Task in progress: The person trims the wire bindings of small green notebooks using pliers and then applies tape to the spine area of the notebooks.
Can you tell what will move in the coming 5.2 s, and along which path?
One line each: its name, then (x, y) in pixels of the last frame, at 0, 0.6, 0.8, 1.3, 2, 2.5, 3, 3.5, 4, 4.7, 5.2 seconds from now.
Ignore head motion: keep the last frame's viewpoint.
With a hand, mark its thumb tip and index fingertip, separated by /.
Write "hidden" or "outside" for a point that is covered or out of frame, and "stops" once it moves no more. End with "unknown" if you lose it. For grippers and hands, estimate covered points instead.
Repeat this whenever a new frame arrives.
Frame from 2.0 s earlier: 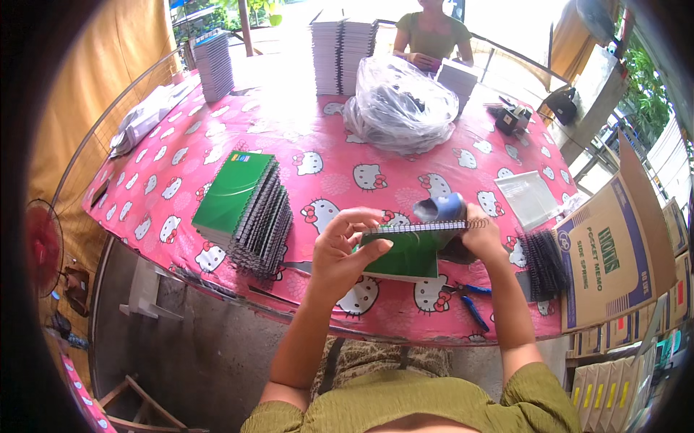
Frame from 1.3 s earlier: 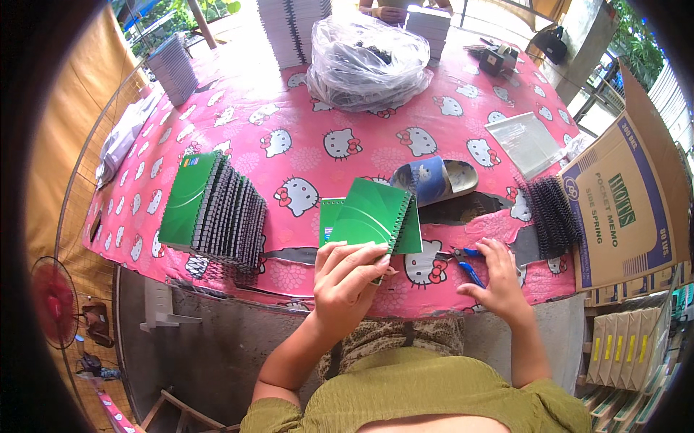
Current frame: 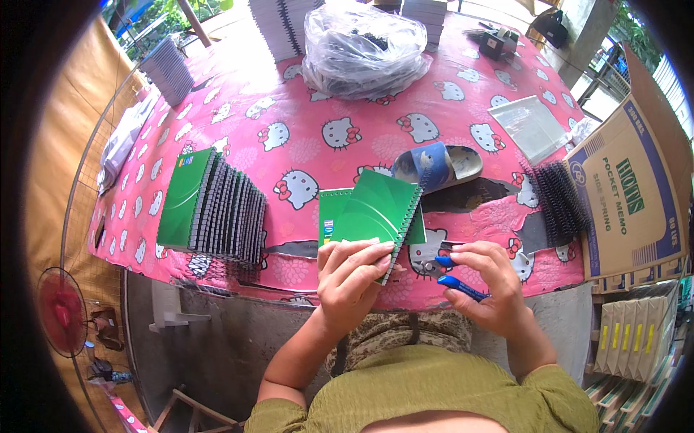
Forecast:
blue-handled pliers: (451, 275) (427, 289) (408, 298) (490, 240) (506, 241) stops
green pocket notebook: (376, 218) (376, 217) (375, 218) (189, 198) (187, 202) (176, 202) stops
green pocket notebook: (332, 212) (332, 212) (332, 212) (332, 212) (332, 212) (332, 212) (395, 204) (403, 203) (409, 202) (347, 251) (365, 260)
left hand: (387, 265)/(386, 263) (392, 265)/(389, 255) (381, 264)/(372, 260) (154, 209)/(149, 204) (135, 245)/(160, 221) (124, 309)/(117, 279) (300, 219)/(281, 191) (308, 234)/(304, 223) (311, 234)/(301, 220) (322, 274)/(317, 253) (320, 290)/(314, 266)
right hand: (448, 294)/(456, 258) (424, 308)/(423, 279) (420, 301)/(406, 296) (485, 260)/(506, 228) (202, 116)/(209, 147) (325, 146)/(340, 116) (415, 198)/(435, 185) (348, 244)/(330, 226) (341, 234)/(327, 225) (297, 270)/(298, 260) (316, 269)/(313, 257)

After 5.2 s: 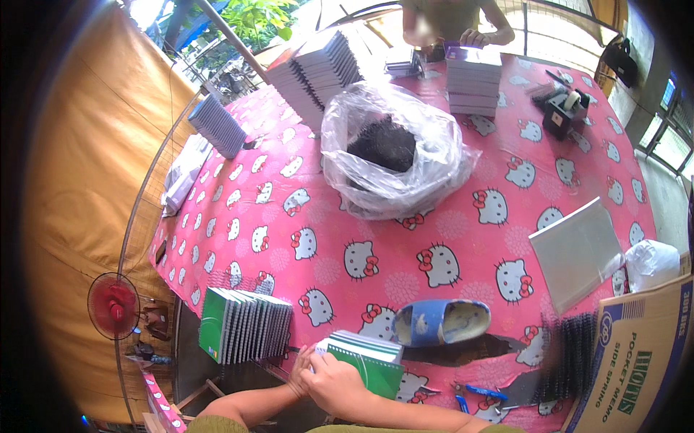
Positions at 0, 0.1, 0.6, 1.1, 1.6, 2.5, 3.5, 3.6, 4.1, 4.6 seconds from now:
green pocket notebook: (365, 368) (367, 365) (382, 355) (364, 362) (353, 370) (355, 365) (349, 372) (348, 372) (345, 371) (338, 374)
black spiral binding coil: hidden hidden hidden hidden hidden hidden (415, 370) (413, 374) (405, 378) (405, 393)
left hand: (332, 371)/(330, 353) (328, 369)/(327, 351) (333, 362)/(332, 345) (275, 382)/(281, 362) (332, 371)/(324, 365) (345, 384)/(329, 374) (357, 384)/(345, 378) (356, 385)/(346, 379) (355, 383)/(342, 380) (352, 388)/(339, 385)
right hand: (312, 384)/(310, 377) (310, 381)/(310, 374) (323, 374)/(318, 362) (332, 371)/(338, 367) (396, 375)/(407, 360) (374, 373)/(376, 363) (402, 394)/(397, 389) (399, 395)/(391, 391) (371, 397)/(377, 388) (450, 353)/(455, 333)

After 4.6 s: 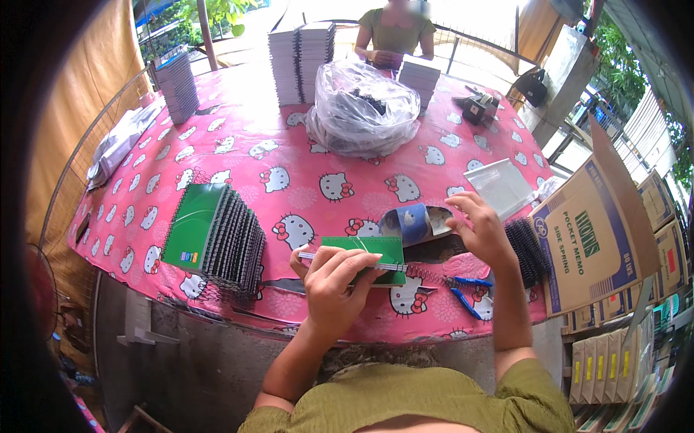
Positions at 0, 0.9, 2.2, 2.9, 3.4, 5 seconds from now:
blue-handled pliers: (463, 290) (463, 290) (460, 289) (394, 301) (459, 281) (466, 284)
blue slide sandal: (419, 223) (453, 204) (437, 220) stops
green pocket notebook: (352, 267) (377, 258) (361, 242) (362, 245) (198, 228) (198, 228)
black spiral binding coil: (423, 272) (414, 254) (383, 250) (382, 244) (217, 229) (217, 229)
left hand: (377, 269)/(373, 254) (372, 258)/(362, 233) (377, 283)/(370, 278) (364, 270)/(364, 263) (211, 163)/(216, 130) (297, 306)/(298, 292)
right hand: (446, 226)/(447, 203) (436, 230)/(432, 215) (455, 300)/(466, 279) (400, 307)/(390, 297) (457, 290)/(467, 271) unknown

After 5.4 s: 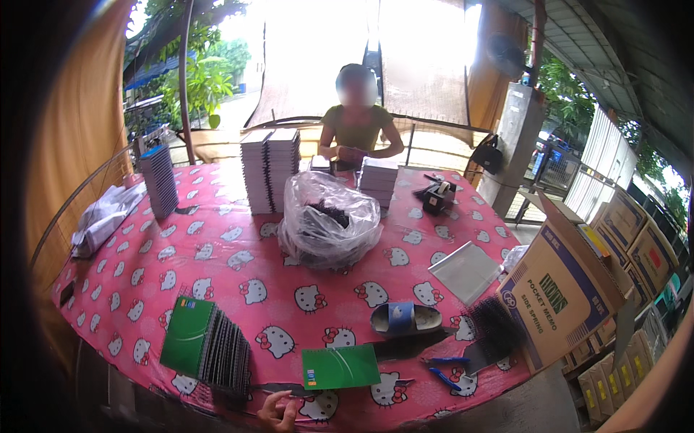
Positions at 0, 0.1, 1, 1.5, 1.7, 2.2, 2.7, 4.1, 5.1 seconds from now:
green pocket notebook: (340, 367) (340, 367) (340, 367) (340, 367) (340, 367) (340, 367) (340, 367) (340, 357) (365, 363)
left hand: (292, 403)/(289, 390) (293, 404)/(289, 392) (294, 404)/(291, 393) (289, 402)/(291, 389) (288, 402)/(289, 389) (292, 404)/(291, 392) (293, 405)/(292, 393) (294, 405)/(288, 394) (326, 371)/(326, 353)
right hand: (659, 239)/(661, 222) (614, 280)/(617, 264) (494, 361)/(497, 348) (496, 367)/(499, 355) (497, 370)/(501, 358) (501, 376)/(504, 364) (506, 380)/(510, 367) (325, 386)/(312, 380) (376, 370)/(381, 341)

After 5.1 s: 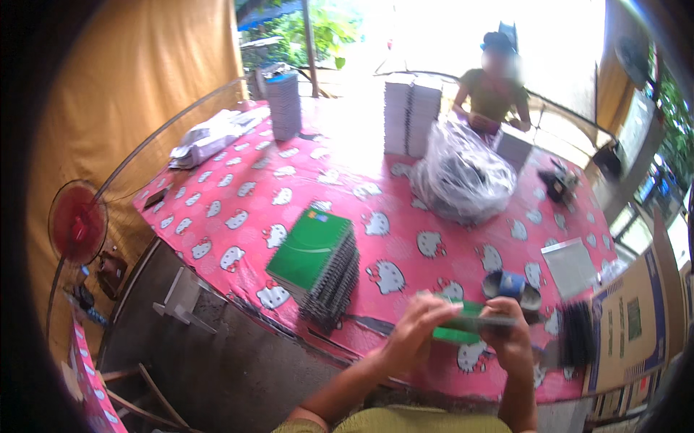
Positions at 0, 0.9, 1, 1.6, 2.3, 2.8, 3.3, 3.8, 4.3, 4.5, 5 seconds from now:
blue slide sandal: (512, 289) (512, 289) (512, 289) (512, 289) (512, 289) (512, 289) (512, 289) (507, 278) (499, 310) (511, 297) (456, 284)
green pocket notebook: (468, 319) (430, 314) (437, 312) (438, 314) (436, 315) (433, 319) (433, 321) (438, 320) (436, 320) (442, 319) (442, 320)
black spiral binding coil: hidden hidden (562, 318) (499, 324) (499, 324) (481, 322) (472, 323) (493, 328) (461, 318) stops
left hand: (434, 317)/(447, 298) (454, 319)/(458, 313) (459, 319)/(461, 314) (467, 321)/(464, 308) (467, 322)/(467, 302) (462, 324)/(462, 307) (460, 326)/(461, 312) (462, 326)/(455, 309) (460, 324)/(454, 298) (441, 313)/(436, 287) (416, 306)/(414, 283)
right hand: (475, 330)/(491, 301) (544, 316)/(555, 312) (550, 321)/(558, 319) (507, 330)/(509, 318) (490, 324)/(496, 310) (474, 325)/(485, 315) (475, 325)/(480, 324) (514, 307)/(522, 290) (496, 306)/(501, 290) (490, 303)/(493, 287) (474, 295)/(470, 274)

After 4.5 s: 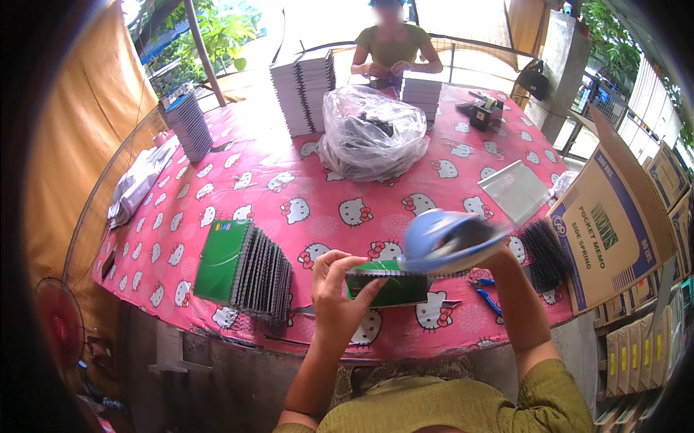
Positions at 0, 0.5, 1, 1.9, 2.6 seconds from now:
blue slide sandal: (453, 242) (389, 245) (454, 228) (456, 244) (456, 244)
green pocket notebook: (388, 285) (389, 286) (391, 282) (370, 284) (363, 278)
black spiral binding coil: (410, 274) (408, 276) (404, 266) (357, 275) (378, 259)
left hand: (379, 280)/(362, 256) (353, 280)/(342, 258) (363, 283)/(355, 267) (355, 284)/(347, 266) (346, 278)/(332, 259)
right hand: (431, 255)/(429, 237) (411, 252)/(400, 231) (470, 249)/(476, 232) (366, 278)/(363, 270) (354, 268)/(348, 260)

